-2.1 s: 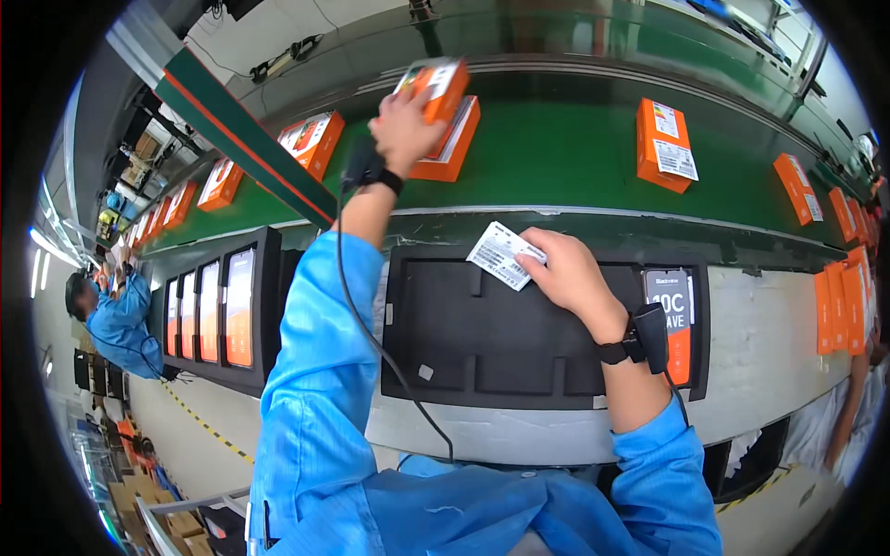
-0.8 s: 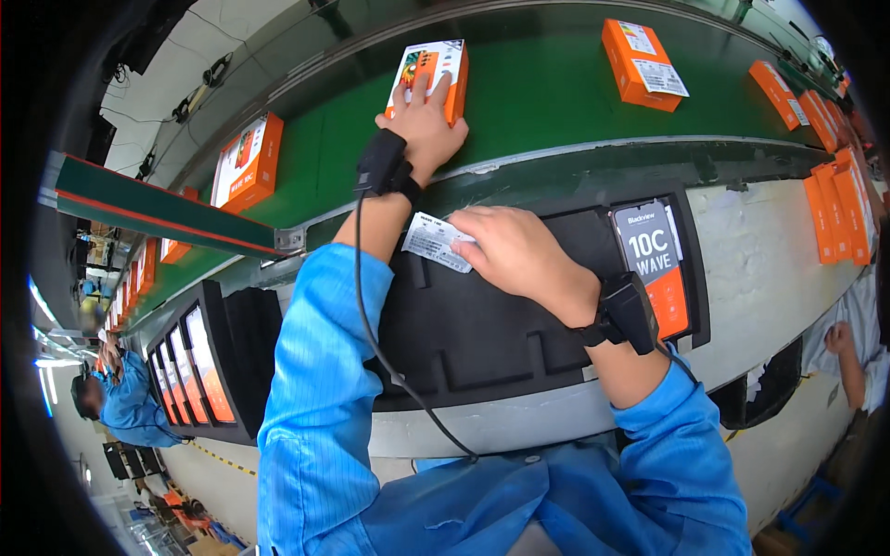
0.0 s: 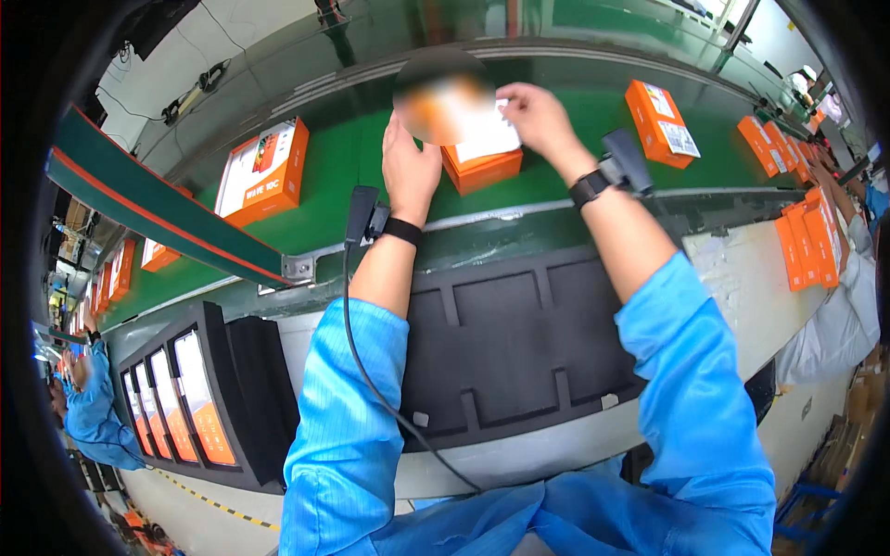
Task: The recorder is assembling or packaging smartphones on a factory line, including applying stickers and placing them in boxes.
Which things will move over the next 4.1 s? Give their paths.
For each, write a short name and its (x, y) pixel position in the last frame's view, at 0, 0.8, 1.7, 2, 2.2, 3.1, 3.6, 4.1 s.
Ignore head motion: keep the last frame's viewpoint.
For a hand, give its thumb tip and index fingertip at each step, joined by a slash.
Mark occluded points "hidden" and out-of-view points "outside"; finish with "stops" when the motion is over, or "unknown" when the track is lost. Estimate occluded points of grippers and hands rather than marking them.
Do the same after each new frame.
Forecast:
orange phone box: (473, 139) (463, 123) (448, 145) (466, 146) (461, 148) (667, 274) (648, 300) (648, 300)
white barcode label: (487, 131) (468, 120) (426, 131) (464, 136) (449, 135) (673, 273) (646, 319) (646, 319)
smartphone in 10C WAVE wrap: (662, 303) (662, 303) (662, 303) (662, 303) (662, 303) (662, 303) (562, 316) (448, 283)
left hand: (434, 128)/(412, 103) (449, 114)/(429, 90) (407, 122)/(441, 115) (430, 125)/(450, 119) (424, 130)/(449, 125) (613, 260)/(594, 232) (538, 301)/(546, 311) (412, 248)/(440, 251)
right hand: (502, 109)/(498, 99) (487, 99)/(470, 103) (428, 115)/(440, 88) (483, 102)/(484, 102) (457, 110)/(482, 94) (694, 254)/(672, 249) (663, 307)/(650, 293) (588, 296)/(583, 274)

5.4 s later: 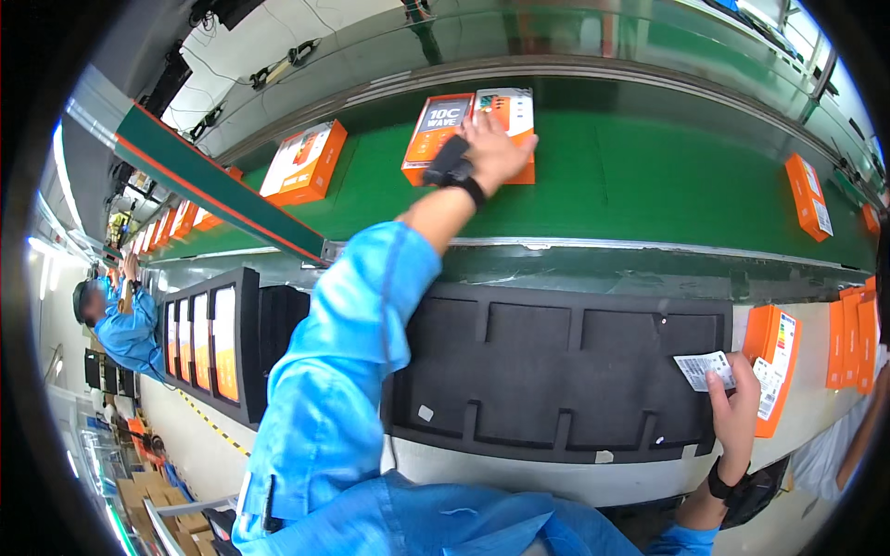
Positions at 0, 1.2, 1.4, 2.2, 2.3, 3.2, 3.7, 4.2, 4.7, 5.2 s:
white barcode label: (704, 371) (702, 360) (696, 365) (685, 379) (683, 382) (663, 396) (690, 250) (727, 154) stops
orange phone box lid: (506, 128) (451, 109) (491, 106) (522, 97) (526, 101) (539, 105) hidden hidden hidden hidden
orange phone box: (428, 150) (428, 150) (428, 150) (528, 139) (532, 140) (544, 128) (564, 151) (715, 151) stops
black foam tray: (556, 373) (556, 373) (556, 373) (556, 373) (556, 373) (556, 373) (556, 373) (556, 373) (548, 428) (690, 515)
left hand: (522, 134)/(483, 109) (464, 137)/(438, 96) (514, 110)/(487, 86) (552, 105)/(522, 76) (553, 107)/(524, 77) (574, 121)/(540, 93) (539, 135)/(547, 131) (410, 330)/(404, 284) (324, 400)/(310, 349) (383, 418)/(402, 367)
right hand: (711, 375)/(719, 368) (709, 369)/(711, 361) (706, 372)/(709, 363) (696, 377)/(700, 374) (695, 378)/(699, 375) (690, 390)/(695, 384) (720, 240)/(717, 208) (654, 206)/(663, 177) (568, 500)/(591, 467) outside

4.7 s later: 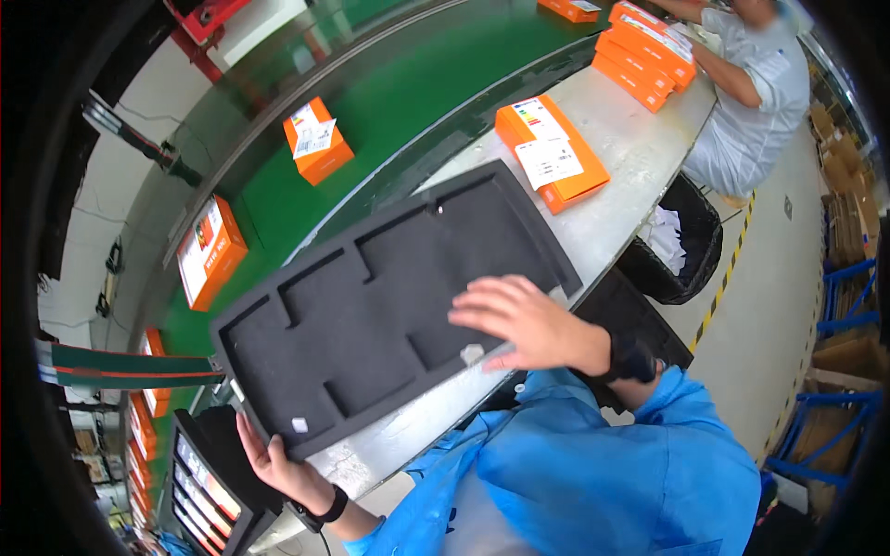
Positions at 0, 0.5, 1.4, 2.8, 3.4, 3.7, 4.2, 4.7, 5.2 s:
black foam tray: (394, 309) (653, 287) hidden hidden hidden hidden hidden hidden hidden
smartphone in 10C WAVE wrap: (209, 480) (204, 458) (198, 415) (193, 213) (245, 180) (245, 160) hidden hidden hidden
white barcode label: hidden hidden hidden (288, 146) (340, 95) (343, 91) (389, 67) (361, 83) (356, 83)
orange phone box lid: (218, 240) (218, 240) (218, 240) (218, 240) (218, 240) (218, 240) (245, 72) (250, 114) (267, 105)
orange phone box: (197, 270) (197, 270) (197, 270) (197, 270) (197, 270) (197, 270) (197, 270) (197, 270) (292, 144)
left hand: (280, 440)/(243, 411) (273, 377)/(267, 343) (211, 441)/(176, 441) (203, 219)/(167, 224) (263, 170)/(242, 188) (268, 148)/(240, 165) (295, 108)/(259, 102) (277, 132)/(250, 143) (300, 130)/(266, 137)
right hand: (488, 350)/(461, 309) (679, 391)/(692, 375) (535, 342)/(530, 340) (299, 152)/(303, 149) (345, 102)/(349, 101) (348, 98)/(351, 98) (392, 71)/(394, 71) (369, 87)/(369, 90) (363, 87)/(362, 89)

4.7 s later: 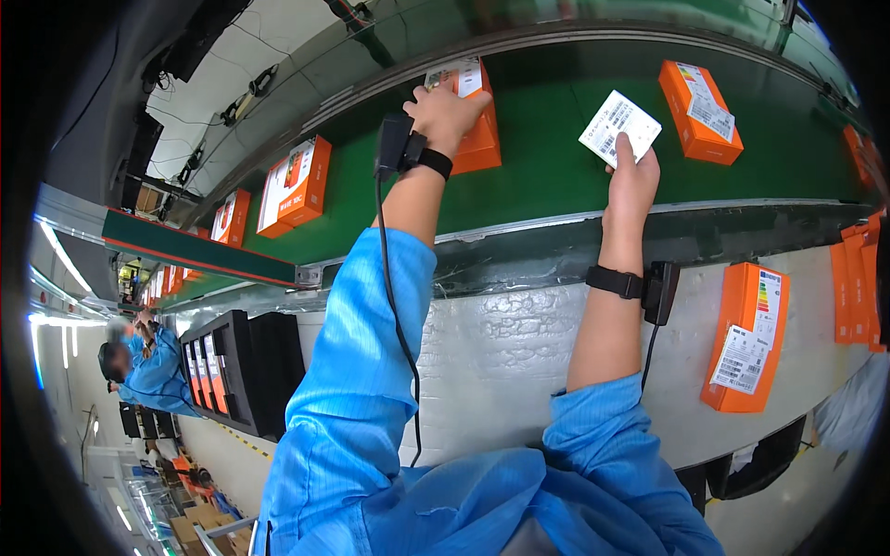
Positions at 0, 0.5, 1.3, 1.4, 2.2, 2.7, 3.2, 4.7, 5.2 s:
white barcode label: (619, 129) (614, 125) (486, 132) (504, 124) (498, 133) stops
orange phone box lid: (462, 100) (483, 103) hidden hidden hidden hidden hidden hidden hidden
orange phone box: (476, 147) (498, 144) (476, 140) (510, 134) stops
black foam tray with phones: (217, 370) (217, 370) (217, 370) (217, 370) (258, 372) (372, 358) (409, 342) stops
smartphone in 10C WAVE wrap: (193, 373) (193, 373) (193, 373) (193, 373) (190, 384) (220, 409) (229, 401) (247, 199) (291, 171)
white barcode label: hidden hidden hidden hidden hidden hidden hidden (218, 188) (244, 121)
left hand: (488, 101)/(450, 89) (517, 118)/(472, 95) (442, 203)/(439, 173) (337, 305)/(323, 265) (206, 399)/(208, 386) (277, 427)/(282, 407) (296, 355)/(248, 336) (337, 142)/(319, 145) (387, 138)/(370, 137)
right hand: (623, 133)/(619, 130) (616, 128)/(613, 124) (522, 109)/(526, 93) (527, 95)/(532, 79) (307, 307)/(306, 294) (551, 297)/(519, 283) (296, 297)/(302, 285) (225, 202)/(220, 181) (240, 115)/(246, 94)

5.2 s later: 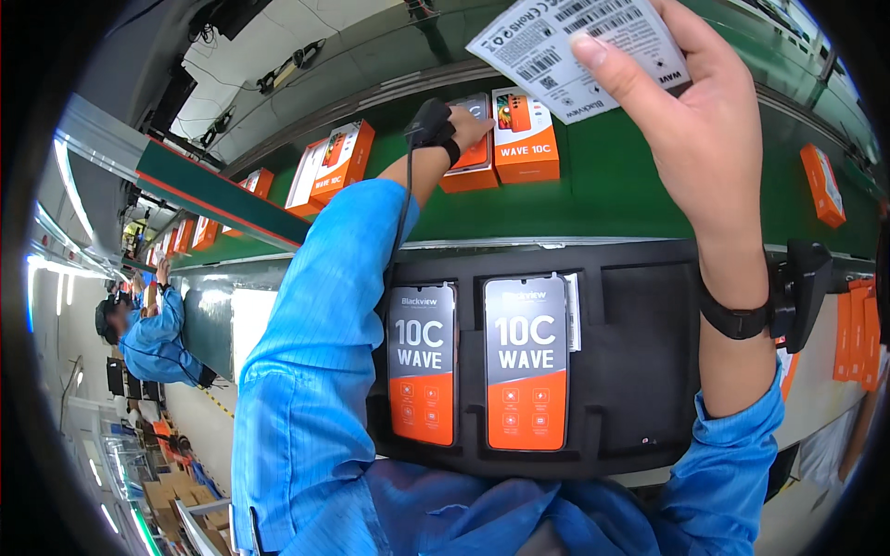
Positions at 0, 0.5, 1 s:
smartphone in 10C WAVE wrap: (470, 136) (541, 126) hidden
white barcode label: (577, 49) (618, 63) (623, 55)
orange phone box lid: (524, 133) (564, 151) (500, 137)
left hand: (496, 129)/(471, 124) (577, 130)/(550, 103) (512, 126)/(487, 94)
right hand: (595, 41)/(594, 20) (631, 52)/(633, 42) (651, 47)/(650, 38)

